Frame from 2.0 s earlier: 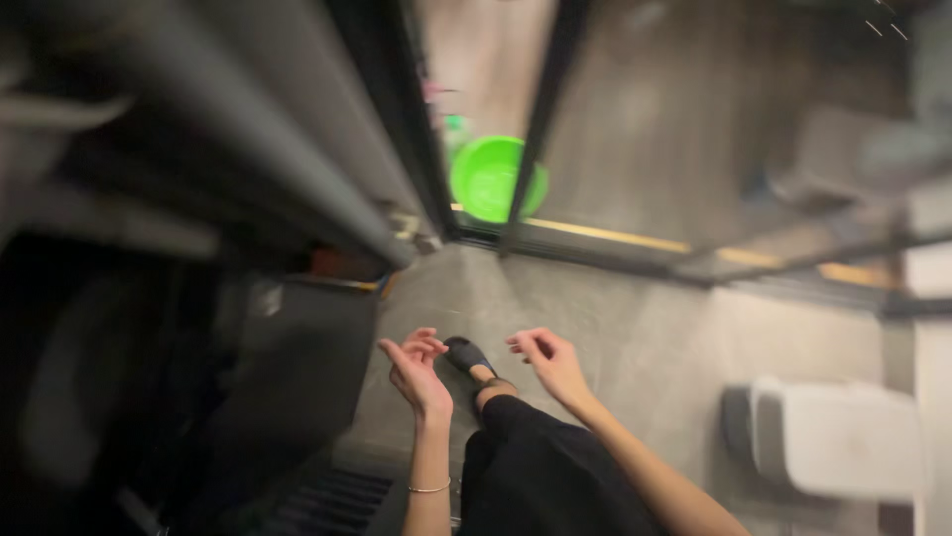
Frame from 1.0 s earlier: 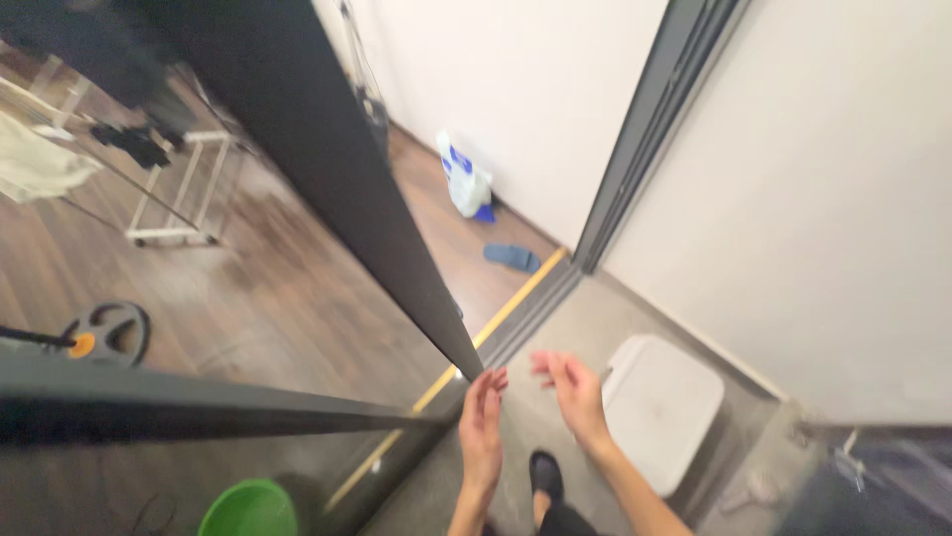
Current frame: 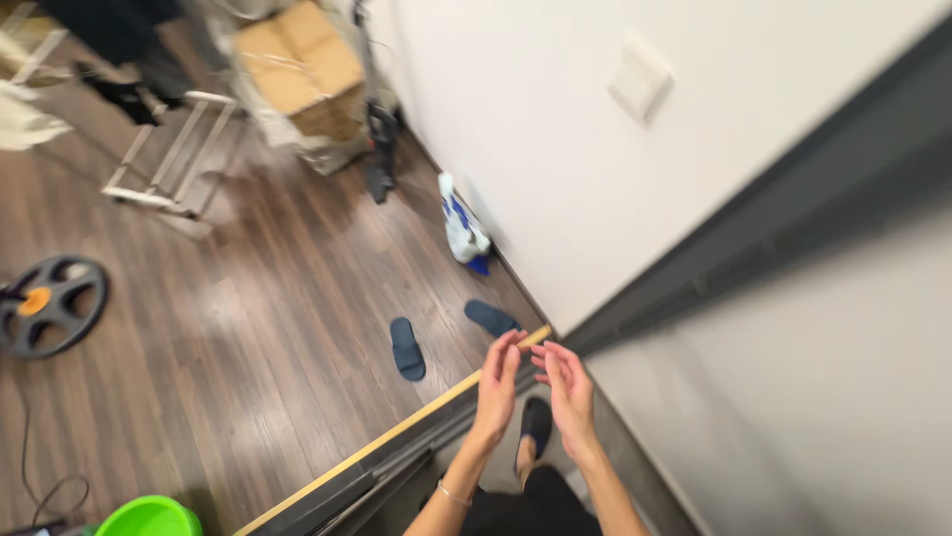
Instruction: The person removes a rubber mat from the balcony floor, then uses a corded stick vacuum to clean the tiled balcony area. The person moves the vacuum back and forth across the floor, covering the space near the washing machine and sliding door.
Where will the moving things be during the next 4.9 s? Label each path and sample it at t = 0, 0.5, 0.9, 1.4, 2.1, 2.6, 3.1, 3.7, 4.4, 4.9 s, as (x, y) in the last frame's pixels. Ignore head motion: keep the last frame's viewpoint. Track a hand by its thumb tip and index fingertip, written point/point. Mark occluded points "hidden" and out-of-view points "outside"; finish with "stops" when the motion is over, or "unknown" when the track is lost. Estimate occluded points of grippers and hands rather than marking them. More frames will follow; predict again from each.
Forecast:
black stick vacuum: (378, 119) (378, 119) (378, 119) (378, 119) (378, 119) (394, 105) (371, 127) (321, 157) (292, 206) (282, 194)
grey power cord: hidden hidden outside outside outside outside outside outside (308, 71) outside
left hand: (512, 351)/(518, 331) (510, 257)/(504, 232) (466, 223)/(460, 205) (332, 170)/(348, 164) (248, 122)/(262, 118) (231, 107)/(233, 113) (275, 72)/(268, 77) (224, 32)/(230, 53) (166, 67)/(185, 85) (162, 55)/(176, 75)
right hand: (551, 356)/(543, 343) (533, 258)/(511, 235) (494, 214)/(476, 204) (432, 145)/(428, 150) (359, 64)/(369, 65) (384, 16)/outside (313, 27)/(315, 26) outside (258, 126)/(258, 124) (151, 8)/(142, 24)

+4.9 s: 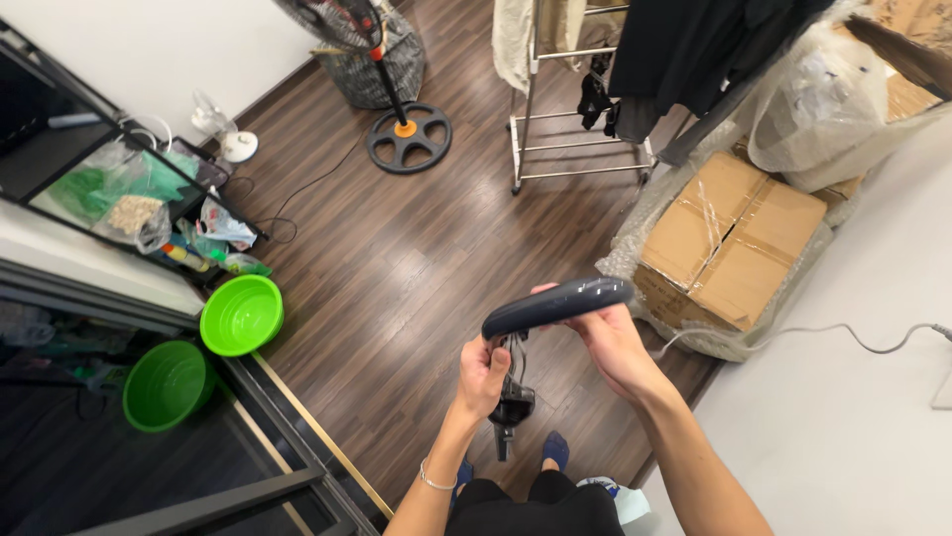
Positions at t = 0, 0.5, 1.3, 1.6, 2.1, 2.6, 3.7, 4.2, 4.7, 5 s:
black stick vacuum: (513, 350) (486, 321) (426, 392) (428, 393) (422, 376) (368, 382) (361, 387) (312, 454) outside outside
grey power cord: (699, 332) (614, 306) (616, 429) (632, 409) (592, 370) (500, 410) (411, 420) (416, 486) (425, 501) outside
left hand: (505, 352)/(518, 327) (457, 353)/(461, 341) (315, 422)/(355, 393) (317, 432)/(360, 404) (336, 410)/(374, 373) (259, 430)/(295, 401) (181, 497)/(242, 434) (209, 535)/(240, 513) outside outside
right hand: (566, 305)/(542, 298) (575, 316)/(555, 330) (432, 421)/(436, 417) (436, 398)/(438, 387) (393, 377)/(395, 367) (462, 398)/(472, 401) (279, 397)/(271, 382) (382, 487)/(380, 476) (368, 507)/(361, 506) outside

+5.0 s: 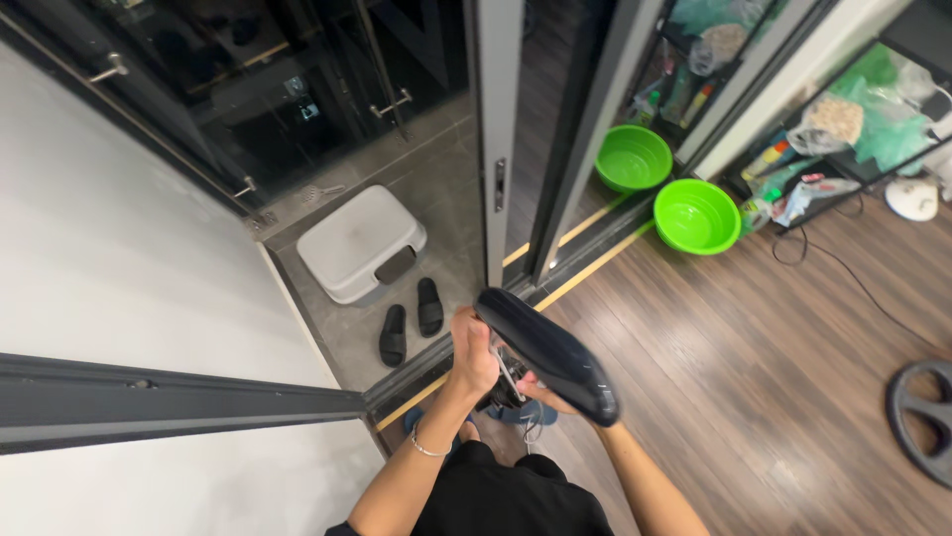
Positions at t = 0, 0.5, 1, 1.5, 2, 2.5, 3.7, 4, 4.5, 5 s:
black stick vacuum: (521, 357) (461, 272) (382, 232) (398, 249) (419, 241) (396, 236) (443, 200) (434, 157) (444, 162) (450, 184)
grey power cord: (528, 424) (472, 312) (466, 345) (433, 328) (465, 300) (407, 319) (400, 195) (452, 236) (456, 240) (449, 231)
left hand: (475, 325)/(501, 330) (430, 265)/(457, 272) (340, 237)/(377, 238) (346, 221)/(382, 237) (376, 222)/(408, 237) (388, 214)/(403, 251) (425, 218)/(422, 206) (464, 239)/(443, 209) (464, 244)/(465, 247) (453, 237)/(458, 242)
right hand: (523, 378)/(526, 368) (491, 289)/(485, 276) (499, 358)/(501, 359) (428, 311)/(433, 308) (437, 241)/(436, 230) (422, 300)/(421, 304) (454, 221)/(446, 226) (453, 182)/(443, 186) (461, 188)/(451, 190) (468, 209)/(461, 211)

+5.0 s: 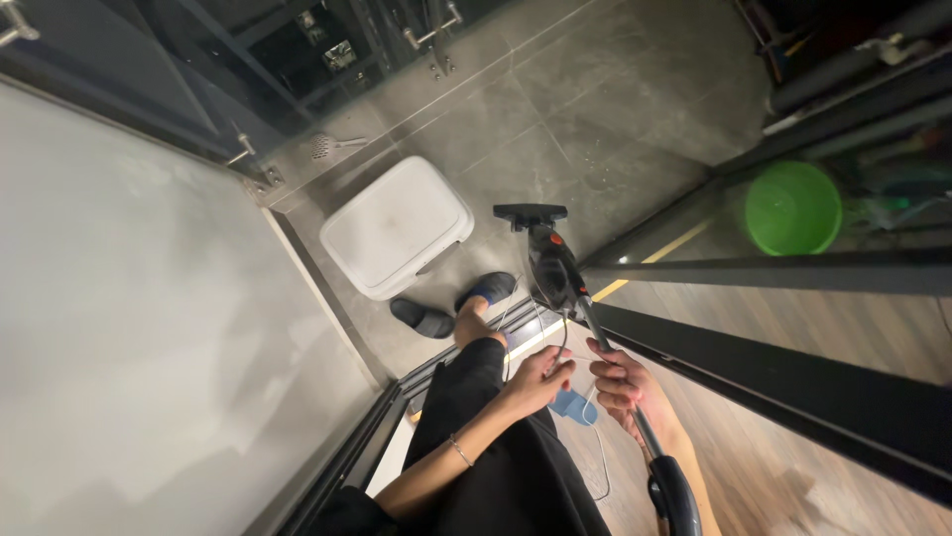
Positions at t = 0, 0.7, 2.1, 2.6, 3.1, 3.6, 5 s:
black stick vacuum: (577, 295) (534, 307) (516, 351) (510, 345) (506, 337) (505, 318) (510, 316)
grey power cord: (562, 345) (524, 347) (536, 341) (549, 337) (549, 337) (472, 356) (457, 357)
left hand: (573, 368)/(573, 360) (528, 358)/(523, 367) (519, 373)/(504, 370) (522, 350)/(505, 332) (513, 342)/(502, 337) (482, 362)/(486, 361) (461, 380)/(464, 378)
right hand: (608, 351)/(593, 346) (571, 350)/(558, 351) (536, 397)/(529, 397) (526, 422)/(519, 415) (523, 395)/(511, 401) (524, 350)/(514, 352) (523, 370)/(517, 373)

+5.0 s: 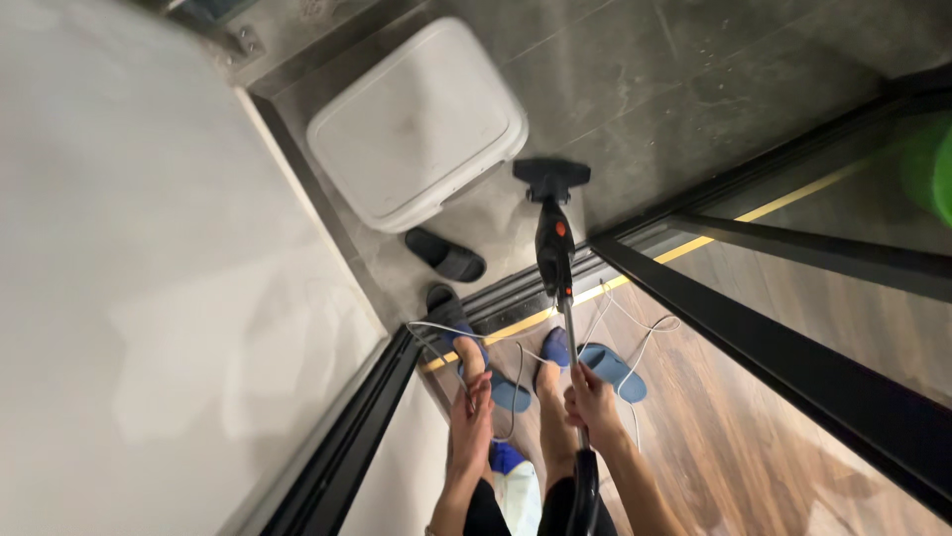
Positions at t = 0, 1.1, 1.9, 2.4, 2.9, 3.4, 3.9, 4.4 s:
black stick vacuum: (564, 290) (465, 333) (591, 307) (610, 283) (675, 181) (679, 220) (733, 180) (734, 172)
grey power cord: (483, 345) (435, 400) (507, 364) (539, 234) (527, 138) (609, 135) (599, 117) (618, 81)
left hand: (487, 383)/(491, 376) (459, 419)/(466, 409) (524, 413)/(526, 402) (570, 270)/(572, 265) (527, 150)/(531, 161) (599, 174)/(593, 180) (588, 146)/(581, 157) (577, 112)/(578, 140)
right hand: (574, 370)/(564, 371) (504, 396)/(505, 406) (612, 389)/(606, 386) (605, 386)/(603, 380) (605, 261)/(595, 262) (587, 289)/(569, 296) (641, 251)/(621, 261) (658, 261)/(629, 284)

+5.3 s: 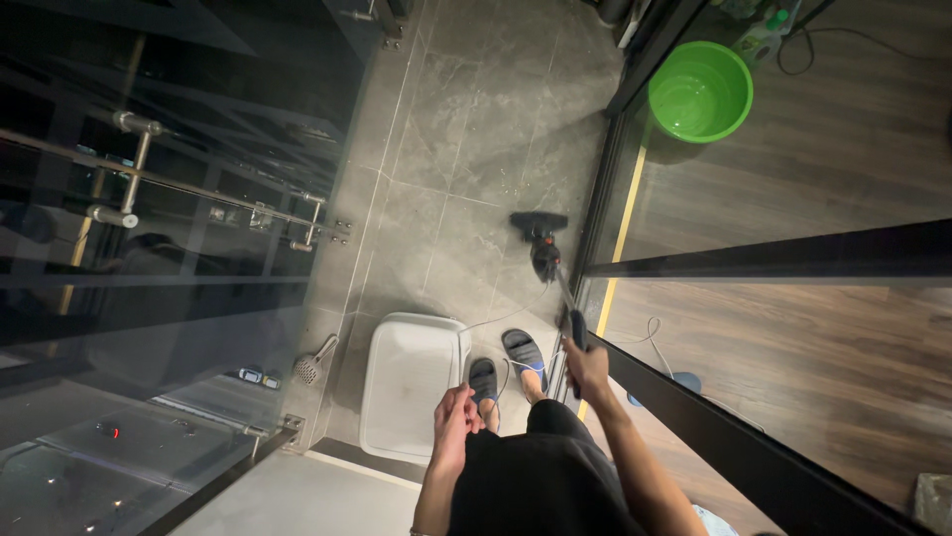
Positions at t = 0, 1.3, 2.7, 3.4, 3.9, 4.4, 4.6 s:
black stick vacuum: (556, 275) (533, 271) (526, 223) (530, 253) (552, 317) (574, 258) (575, 262)
grey power cord: (467, 350) (452, 352) (479, 336) (456, 374) (488, 384) (484, 375) (478, 360)
left hand: (464, 387)/(473, 397) (448, 397)/(458, 404) (458, 405)/(469, 413) (448, 405)/(463, 400) (448, 401)/(461, 395) (452, 405)/(464, 400) (456, 409)/(470, 402)
right hand: (564, 338)/(566, 354) (555, 340)/(558, 353) (541, 285)/(547, 297) (540, 321)/(544, 332) (552, 390)/(554, 409) (571, 313)/(570, 322) (574, 318)/(574, 333)

